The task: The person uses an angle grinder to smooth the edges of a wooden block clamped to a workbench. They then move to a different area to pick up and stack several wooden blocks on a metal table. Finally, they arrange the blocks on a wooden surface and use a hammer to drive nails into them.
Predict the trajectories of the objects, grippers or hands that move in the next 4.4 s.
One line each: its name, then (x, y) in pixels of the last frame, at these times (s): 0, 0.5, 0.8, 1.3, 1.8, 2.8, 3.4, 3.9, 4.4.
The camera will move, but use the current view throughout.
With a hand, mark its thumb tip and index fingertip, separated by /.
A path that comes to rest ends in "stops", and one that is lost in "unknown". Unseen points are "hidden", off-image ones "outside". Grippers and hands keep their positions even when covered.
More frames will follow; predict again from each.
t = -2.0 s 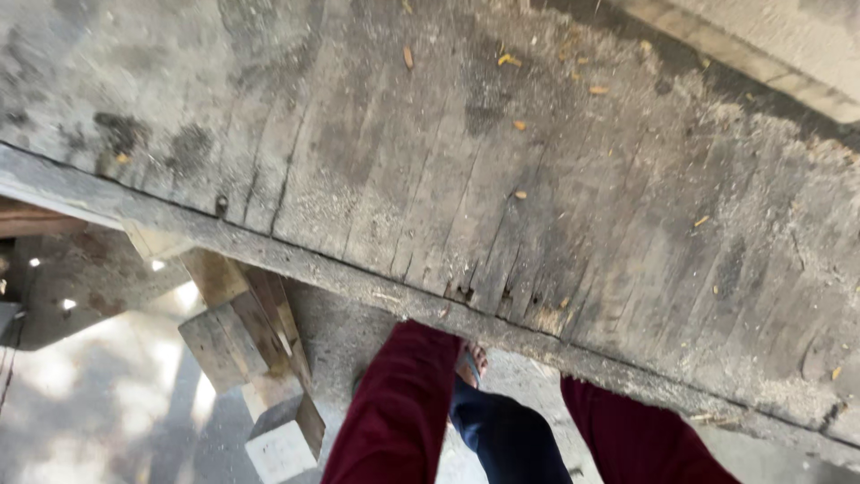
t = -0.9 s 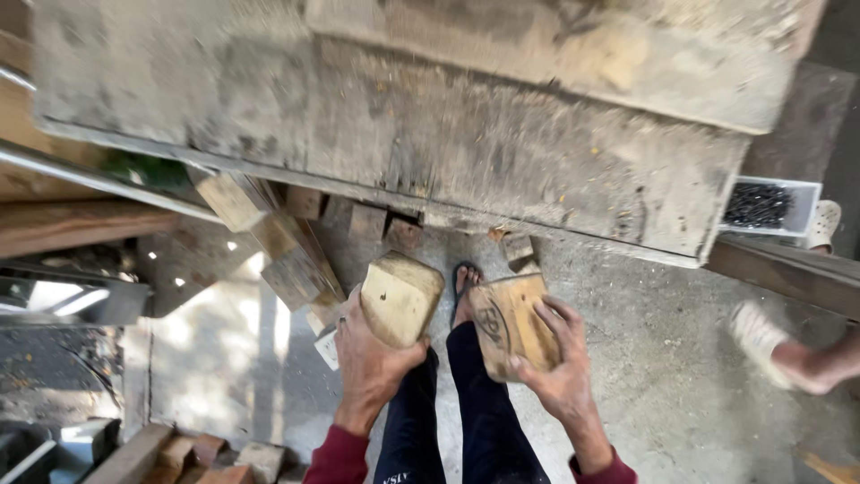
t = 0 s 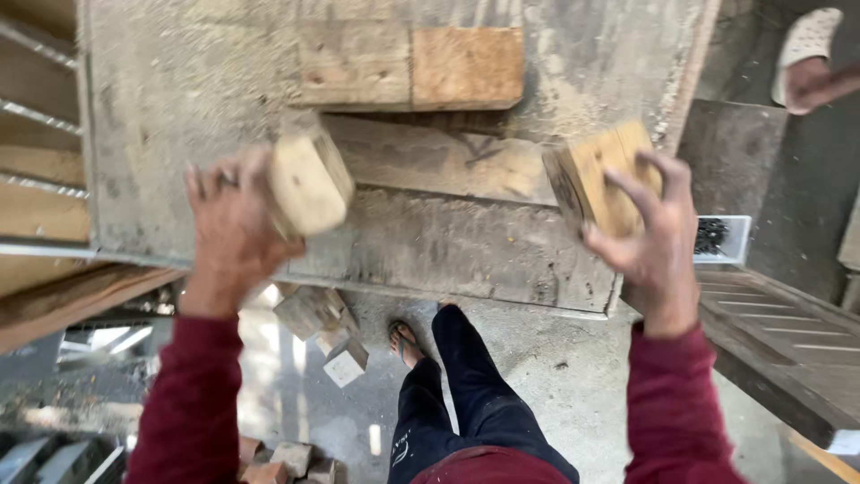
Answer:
pale cream wooden block: (309, 181) (362, 219) (363, 215) (321, 215) (326, 212) (229, 112) (189, 151) stops
yellow stamped wooden block: (605, 181) (571, 89) (537, 90) (524, 88) (471, 55) (488, 57) stops
left hand: (305, 251)/(264, 149) (359, 279)/(340, 185) (363, 274)/(338, 184) (342, 270)/(301, 182) (347, 265)/(303, 181) (246, 169)/(220, 66) (368, 318)/(354, 292) (404, 322)/(390, 301) (435, 247)/(395, 230)
right hand: (585, 230)/(616, 175) (583, 163)/(566, 63) (552, 152)/(512, 71) (487, 150)/(493, 68) (427, 117)/(428, 26) (358, 243)/(371, 205) (356, 239)/(366, 201) (388, 339)/(380, 330) (428, 206)/(440, 189)

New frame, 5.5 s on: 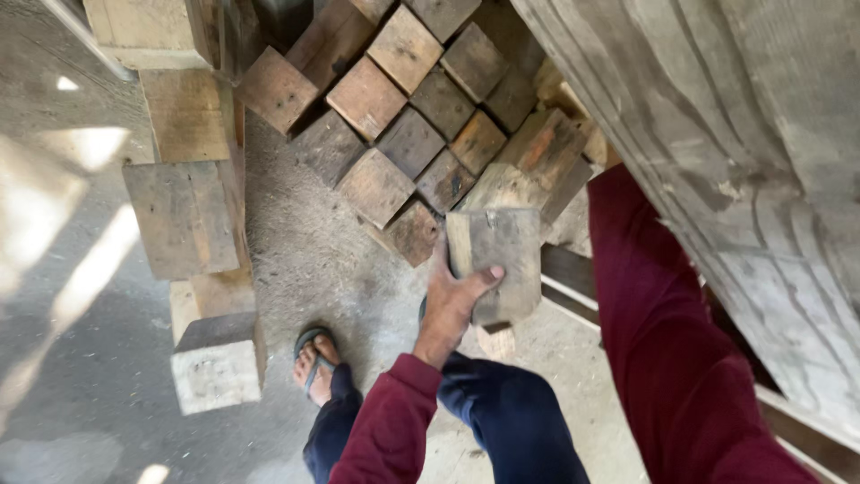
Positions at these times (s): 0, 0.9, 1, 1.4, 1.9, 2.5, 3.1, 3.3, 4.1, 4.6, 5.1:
yellowish stained wooden block: hidden hidden hidden hidden hidden hidden (544, 215) (544, 215) (527, 283) hidden hidden

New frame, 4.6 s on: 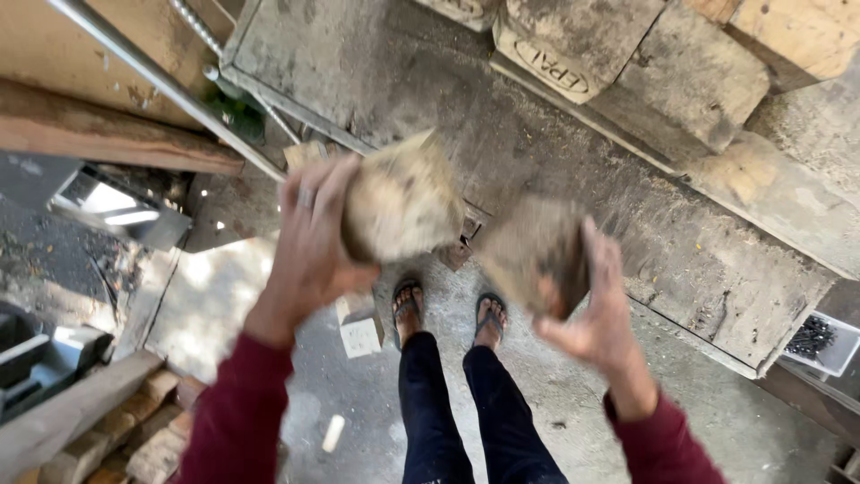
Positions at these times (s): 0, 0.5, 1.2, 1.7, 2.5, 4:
yellowish stained wooden block: (400, 199) (413, 64) (390, 139) stops
dark wooden block with orange mark: (535, 258) (490, 123) stops
reddish wooden block: hidden hidden hidden hidden (481, 299) (591, 185)
left hand: (389, 277)/(353, 164) (373, 128)/(414, 28) (460, 264)/(469, 242) (514, 259)/(501, 239) (440, 303)/(429, 287) (552, 249)/(508, 208)
right hand: (528, 331)/(586, 228) (479, 191)/(487, 107) (449, 297)/(457, 260) (508, 190)/(529, 171) (488, 329)/(506, 279) outside/(620, 482)

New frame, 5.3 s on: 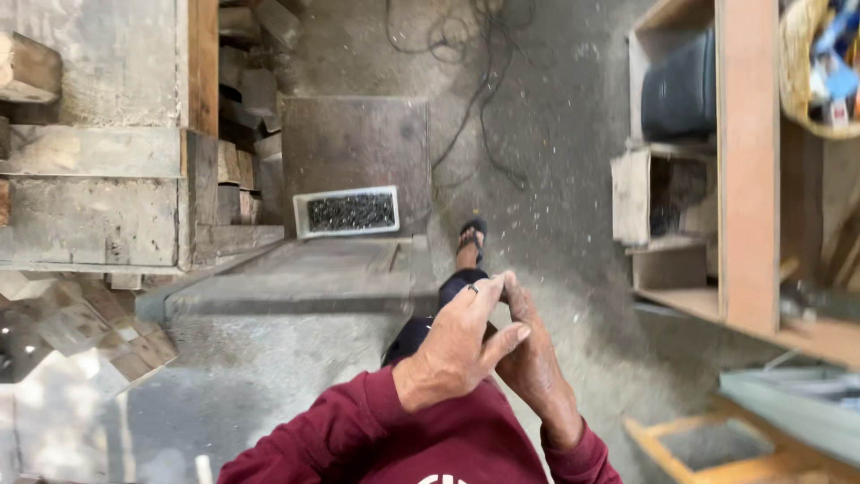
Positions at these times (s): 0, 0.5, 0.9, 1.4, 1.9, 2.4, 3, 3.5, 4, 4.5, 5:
yellow stamped wooden block: (27, 67) (27, 67) (27, 67) (27, 67) (27, 67) (27, 67) (27, 67) (8, 73) outside outside outside
left hand: (522, 331)/(508, 277) (595, 150)/(565, 114) outside outside outside outside outside/(17, 23) (46, 42)/(4, 104) outside outside outside
right hand: (484, 327)/(509, 278) (574, 147)/(563, 98) outside outside outside outside outside outside outside outside outside

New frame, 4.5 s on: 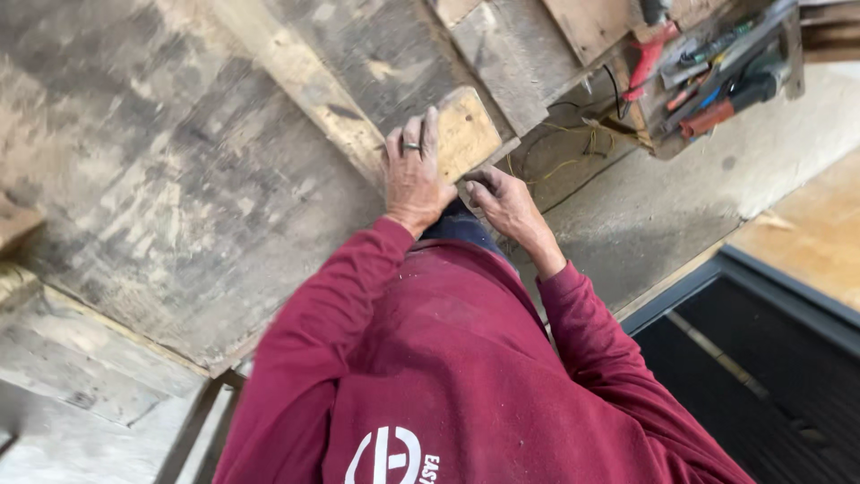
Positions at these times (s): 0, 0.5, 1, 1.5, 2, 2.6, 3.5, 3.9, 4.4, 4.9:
yellow stamped wooden block: (457, 134) (481, 131) (476, 137) stops
orange-brown wooden block: (13, 222) (13, 222) (13, 222) outside outside outside (196, 156) (322, 174) (315, 178) (341, 208)
grey-tan wooden block with nail holes: hidden hidden hidden outside outside outside (321, 251) (332, 272) (304, 269) (270, 297)
left hand: (455, 185)/(426, 106) (481, 183)/(454, 108) (170, 223)/(145, 205) outside outside (1, 166)/outside (225, 192)/(136, 139) (340, 216)/(310, 132) (351, 200)/(314, 144) (365, 227)/(337, 177)
right hand: (468, 187)/(469, 186) (486, 179)/(491, 179) (202, 259)/(182, 228) outside outside outside (339, 282)/(279, 248) (349, 286)/(306, 277) (328, 289)/(299, 276) (284, 333)/(247, 316)

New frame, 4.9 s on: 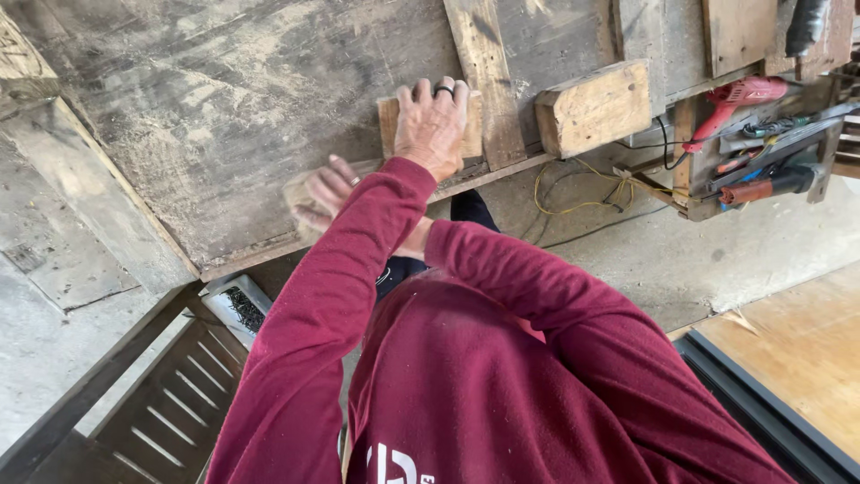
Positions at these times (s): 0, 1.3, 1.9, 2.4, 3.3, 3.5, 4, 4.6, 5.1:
orange-brown wooden block: (430, 128) (437, 165) (431, 169) (425, 170) (447, 158) stops
grey-tan wooden block with nail holes: (316, 199) (364, 182) (357, 191) (289, 209) (278, 215) stops
claw hammer: (806, 24) (806, 24) (806, 24) (806, 24) (806, 24) (806, 24) (806, 24) outside outside
left hand: (450, 156)/(450, 87) (351, 208)/(337, 151) (341, 213)/(336, 158) (289, 247)/(260, 180) (369, 239)/(314, 195) (435, 240)/(437, 193) (619, 165)/(651, 120) outside outside
right hand: (321, 243)/(290, 207) (441, 194)/(458, 116) (449, 194)/(441, 132) (443, 192)/(429, 138) (423, 212)/(431, 169) (424, 258)/(431, 213) (595, 168)/(629, 135) outside outside

